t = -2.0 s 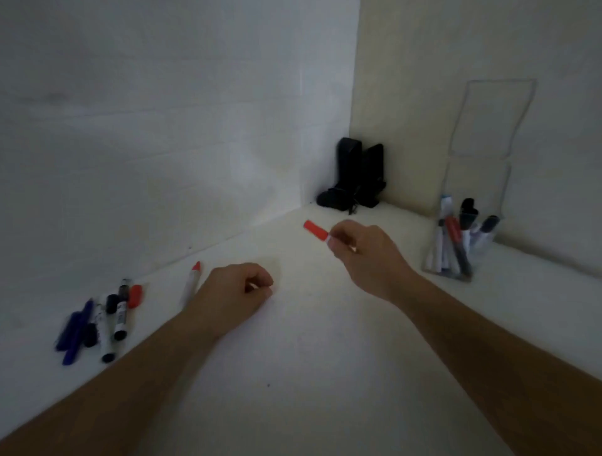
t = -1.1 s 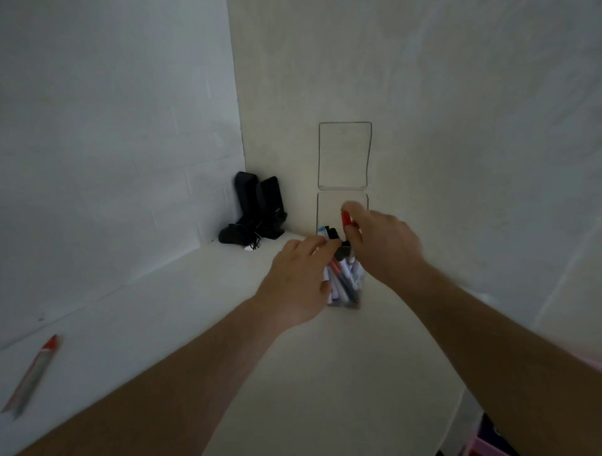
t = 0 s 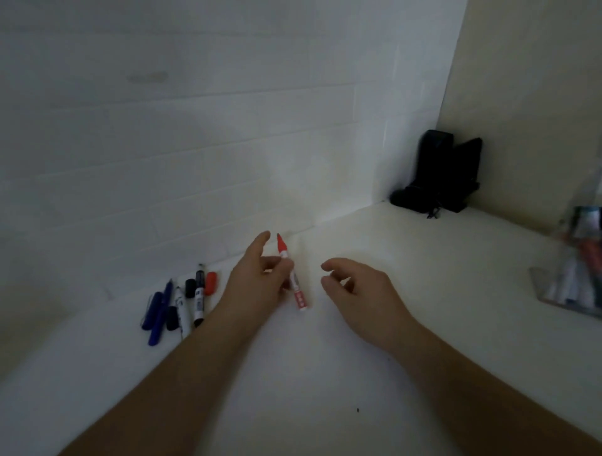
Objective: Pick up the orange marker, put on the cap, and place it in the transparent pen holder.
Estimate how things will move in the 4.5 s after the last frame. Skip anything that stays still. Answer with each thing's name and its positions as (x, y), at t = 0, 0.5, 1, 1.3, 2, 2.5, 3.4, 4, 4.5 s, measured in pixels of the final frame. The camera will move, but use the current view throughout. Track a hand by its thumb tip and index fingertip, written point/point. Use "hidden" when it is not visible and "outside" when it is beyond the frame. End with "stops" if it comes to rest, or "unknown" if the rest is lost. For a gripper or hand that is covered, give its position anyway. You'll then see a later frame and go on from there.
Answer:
white marker with orange tip: (292, 274) (323, 273) (318, 284) (330, 273) (340, 277) (333, 282) (362, 296) outside outside
orange marker cap: (211, 283) (211, 283) (229, 280) (282, 265) (293, 273) (307, 282) (340, 295) outside outside
left hand: (290, 255)/(272, 230) (312, 274)/(300, 275) (240, 279)/(218, 286) (281, 271)/(279, 262) (293, 280)/(294, 271) (306, 286)/(310, 273) (334, 298)/(339, 285) outside (592, 247)/outside
right hand: (324, 276)/(321, 265) (327, 280)/(323, 282) (319, 288)/(328, 296) (334, 278)/(337, 283) (347, 285)/(344, 277) (340, 287)/(339, 279) (352, 288)/(350, 284) outside outside

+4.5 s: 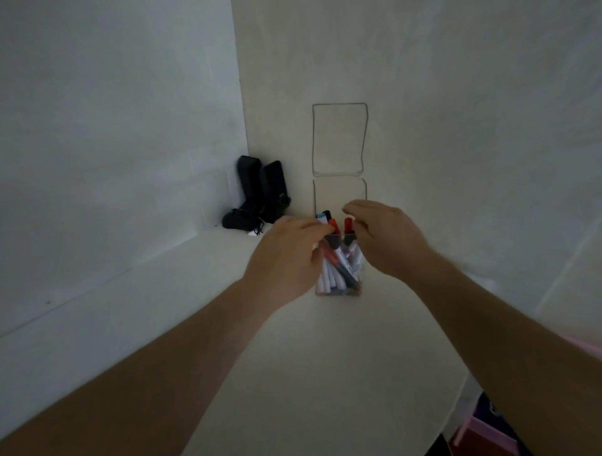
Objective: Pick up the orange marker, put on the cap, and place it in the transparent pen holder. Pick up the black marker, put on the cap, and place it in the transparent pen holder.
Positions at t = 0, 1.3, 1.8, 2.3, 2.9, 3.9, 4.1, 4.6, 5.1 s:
black marker with black-and-white label: hidden outside (40, 339) (65, 325) (63, 329) (12, 350) (24, 347) (45, 345) (50, 339)
black marker cap: hidden outside outside (80, 335) (72, 328) (78, 337) (88, 335) (102, 335) (112, 328)
left hand: (319, 246)/(331, 226) outside outside/(17, 322) (91, 341)/(94, 325) (80, 326)/(69, 328) (85, 344)/(89, 333) (87, 342)/(100, 325) (98, 337)/(98, 337) (110, 332)/(109, 330)
right hand: (359, 216)/(347, 209) (77, 358)/(81, 358) (148, 332)/(124, 302) (146, 309)/(147, 307) (147, 313)/(147, 311) (117, 331)/(120, 322) (125, 327)/(129, 324) (128, 328)/(130, 324) (131, 319)/(130, 317)

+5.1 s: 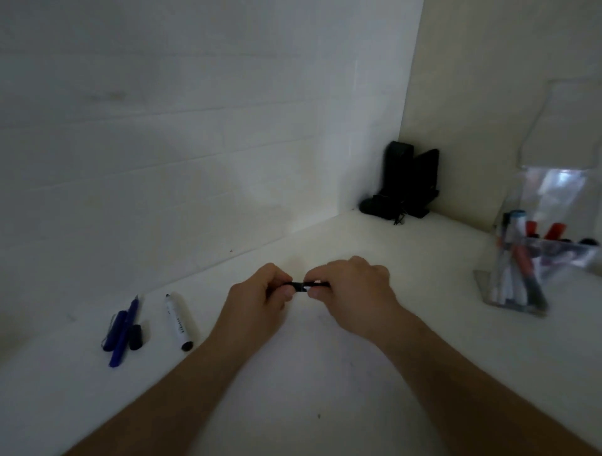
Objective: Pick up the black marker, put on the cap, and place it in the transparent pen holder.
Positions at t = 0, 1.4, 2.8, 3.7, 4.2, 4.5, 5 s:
black marker cap: (295, 286) (563, 232) stops
black marker with white barrel: (179, 322) hidden (276, 301) (306, 287) (304, 295) stops
black marker cap: (135, 337) (135, 337) (177, 298) (258, 287) (266, 293) (280, 299) (277, 297)
left hand: (290, 289)/(291, 287) (319, 263)/(334, 258) (194, 307)/(190, 293) (248, 294)/(264, 283) (264, 301)/(273, 288) (279, 297)/(278, 297) (275, 301)/(276, 296)
right hand: (309, 282)/(304, 280) (468, 258)/(454, 232) (268, 301)/(276, 301) (295, 287)/(294, 281) (294, 296)/(292, 288) (291, 298)/(292, 293) (287, 295)/(287, 292)

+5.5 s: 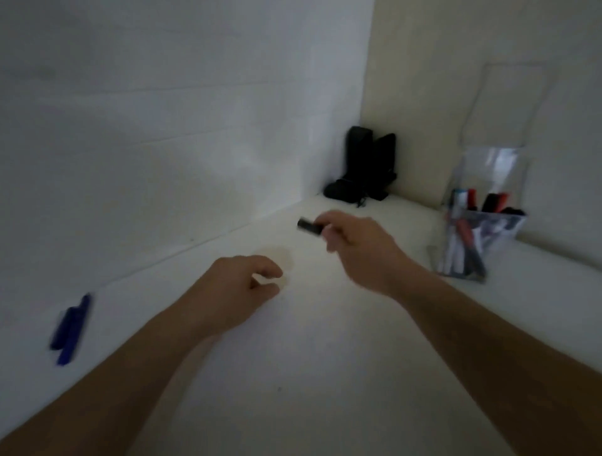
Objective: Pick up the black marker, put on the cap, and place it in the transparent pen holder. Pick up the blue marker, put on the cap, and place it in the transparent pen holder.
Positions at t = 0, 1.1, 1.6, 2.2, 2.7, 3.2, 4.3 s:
black marker with white barrel: (326, 233) (492, 203) hidden hidden hidden hidden hidden
black marker cap: (309, 226) (495, 183) hidden hidden hidden hidden hidden
slim blue marker: (75, 329) (75, 329) (75, 329) (75, 329) (93, 326) (264, 277) (309, 264)
blue cap with clip: (64, 328) (64, 328) (64, 328) (64, 328) (68, 328) (93, 321) (257, 272)
left hand: (278, 283)/(282, 273) (471, 221)/(469, 213) (418, 219)/(427, 207) (28, 318)/(43, 305) (47, 323)/(56, 305) (85, 329)/(98, 318) (258, 271)/(266, 267)
right hand: (324, 225)/(313, 225) (494, 190)/(489, 187) (489, 207)/(471, 200) (125, 327)/(112, 310) (54, 351)/(78, 328) (261, 285)/(262, 276) (298, 261)/(297, 260)

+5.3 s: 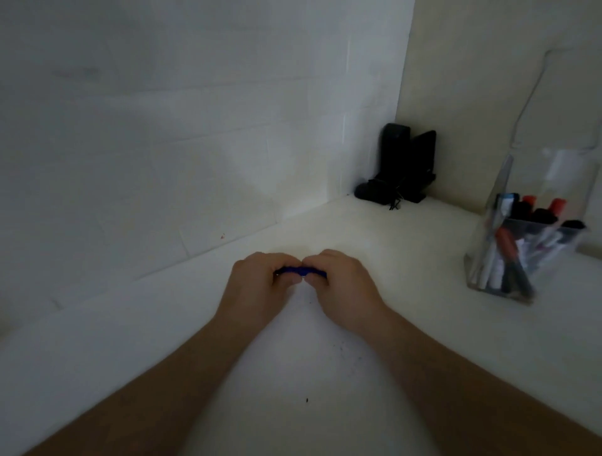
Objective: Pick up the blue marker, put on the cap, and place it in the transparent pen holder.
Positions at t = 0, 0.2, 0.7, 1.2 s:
slim blue marker: (313, 272) (331, 267) (588, 182) hidden
blue cap with clip: (290, 270) (310, 263) outside hidden
left hand: (296, 275)/(303, 265) (310, 277)/(302, 259) (529, 257)/(543, 203) (514, 273)/(540, 213)
right hand: (308, 272)/(297, 269) (330, 262)/(322, 259) (599, 169)/outside (559, 215)/(536, 212)

